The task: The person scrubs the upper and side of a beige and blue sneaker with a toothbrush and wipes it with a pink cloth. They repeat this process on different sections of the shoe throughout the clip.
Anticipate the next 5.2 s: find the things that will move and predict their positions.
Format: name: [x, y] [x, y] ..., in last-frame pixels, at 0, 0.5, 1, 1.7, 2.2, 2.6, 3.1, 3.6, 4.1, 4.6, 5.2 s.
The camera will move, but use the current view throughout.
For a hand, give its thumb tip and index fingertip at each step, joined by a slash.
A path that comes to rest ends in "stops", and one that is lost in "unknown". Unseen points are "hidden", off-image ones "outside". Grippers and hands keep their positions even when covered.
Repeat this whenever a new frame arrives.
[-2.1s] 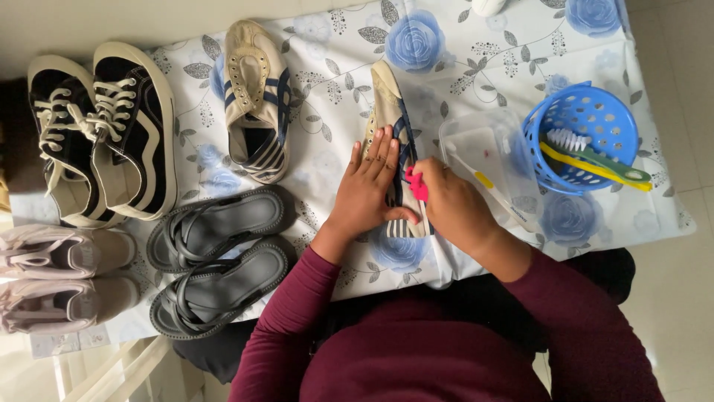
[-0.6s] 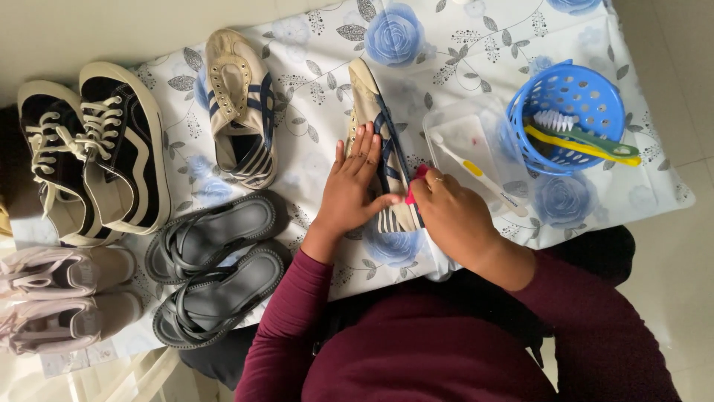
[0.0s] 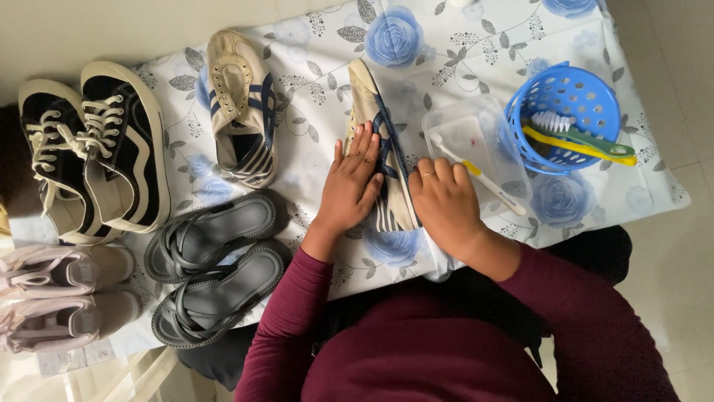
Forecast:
pink cloth: [417, 179] [418, 177] [433, 198] stops
white and yellow toothbrush: [476, 172] [476, 172] [467, 163] [477, 170] [466, 167] [466, 168] [464, 174] [466, 177] [483, 154] [449, 181] [467, 152]
left hand: [383, 175]/[378, 134] [410, 198]/[378, 133] [416, 203]/[381, 133] [424, 205]/[392, 126] [412, 215]/[390, 128] [413, 213]/[390, 129] [413, 212]/[389, 128] [412, 213]/[390, 129] [400, 183]/[390, 131] [376, 157]/[394, 134] [369, 155]/[392, 133]
right hand: [418, 180]/[420, 179] [422, 193]/[425, 195] [458, 181]/[456, 163] [505, 179]/[494, 165] [506, 197]/[473, 162] [500, 204]/[471, 171] [497, 219]/[453, 186] [498, 219]/[459, 193] [510, 194]/[490, 158] [486, 207]/[451, 184] [474, 207]/[446, 163]

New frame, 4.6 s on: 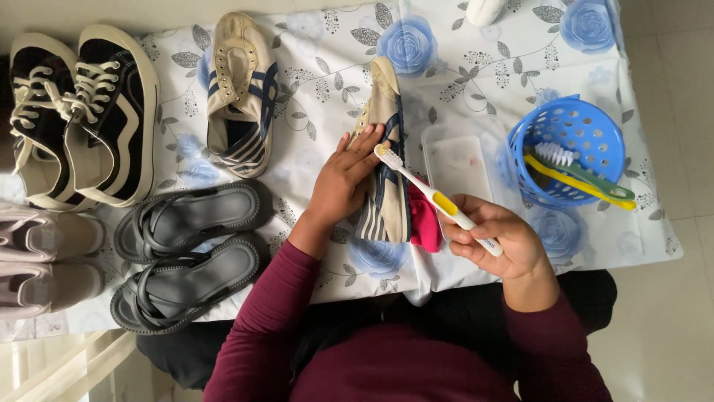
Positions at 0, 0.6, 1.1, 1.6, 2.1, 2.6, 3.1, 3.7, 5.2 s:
white and yellow toothbrush: [441, 201] [460, 175] [441, 180] [452, 181] [449, 202] [452, 199] [458, 200] [463, 193] [451, 195]
left hand: [370, 166]/[391, 144] [363, 163]/[389, 143] [360, 164]/[387, 145] [361, 165]/[387, 143] [361, 166]/[387, 142] [385, 176]/[390, 142] [389, 180]/[391, 142] [387, 178]/[392, 141] [380, 169]/[391, 140]
right hand: [475, 233]/[442, 205] [461, 232]/[439, 182] [452, 197]/[441, 177] [462, 186]/[450, 158] [457, 197]/[414, 184] [465, 197]/[416, 182] [473, 196]/[420, 187] [473, 191]/[424, 185] [459, 195]/[412, 184]

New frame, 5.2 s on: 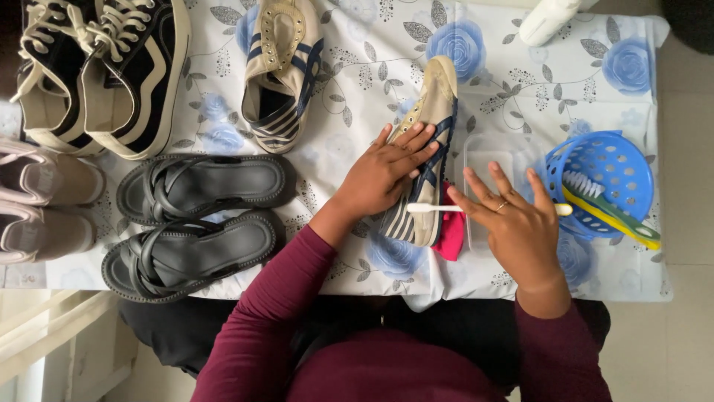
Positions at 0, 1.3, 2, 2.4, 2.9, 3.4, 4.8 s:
right hand: [493, 210]/[451, 191] [496, 199]/[454, 174] [492, 207]/[451, 180] [485, 207]/[446, 181] [498, 208]/[458, 179] [488, 218]/[446, 194] [478, 214]/[443, 195]

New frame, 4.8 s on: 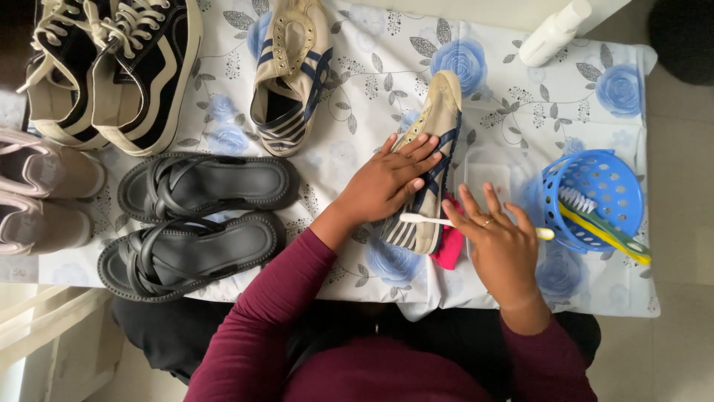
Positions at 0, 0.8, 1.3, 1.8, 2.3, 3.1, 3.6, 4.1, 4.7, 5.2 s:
white and yellow toothbrush: [476, 226] [483, 232] [499, 219] [485, 224] [481, 218] [481, 232] [482, 231] [484, 234] [481, 232] [492, 234]
right hand: [475, 225]/[442, 205] [487, 238]/[450, 214] [506, 219]/[472, 191] [488, 226]/[451, 201] [482, 218]/[450, 192] [486, 235]/[448, 209] [486, 235]/[448, 213] [488, 237]/[449, 213] [486, 235]/[448, 212] [495, 232]/[458, 211]

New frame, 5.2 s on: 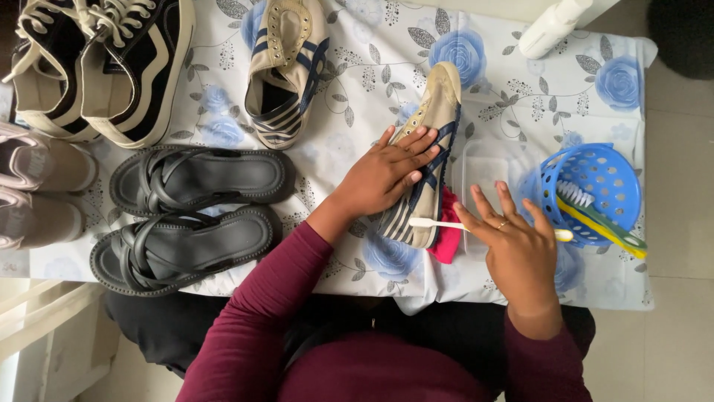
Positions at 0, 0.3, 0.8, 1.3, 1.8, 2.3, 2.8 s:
white and yellow toothbrush: [490, 229] [490, 228] [487, 217] [468, 224] [481, 216] [476, 224] [486, 225]
right hand: [493, 227]/[456, 205] [490, 225]/[454, 203] [490, 219]/[458, 190] [469, 229]/[436, 200] [477, 214]/[451, 188] [474, 226]/[443, 202] [489, 227]/[451, 204]

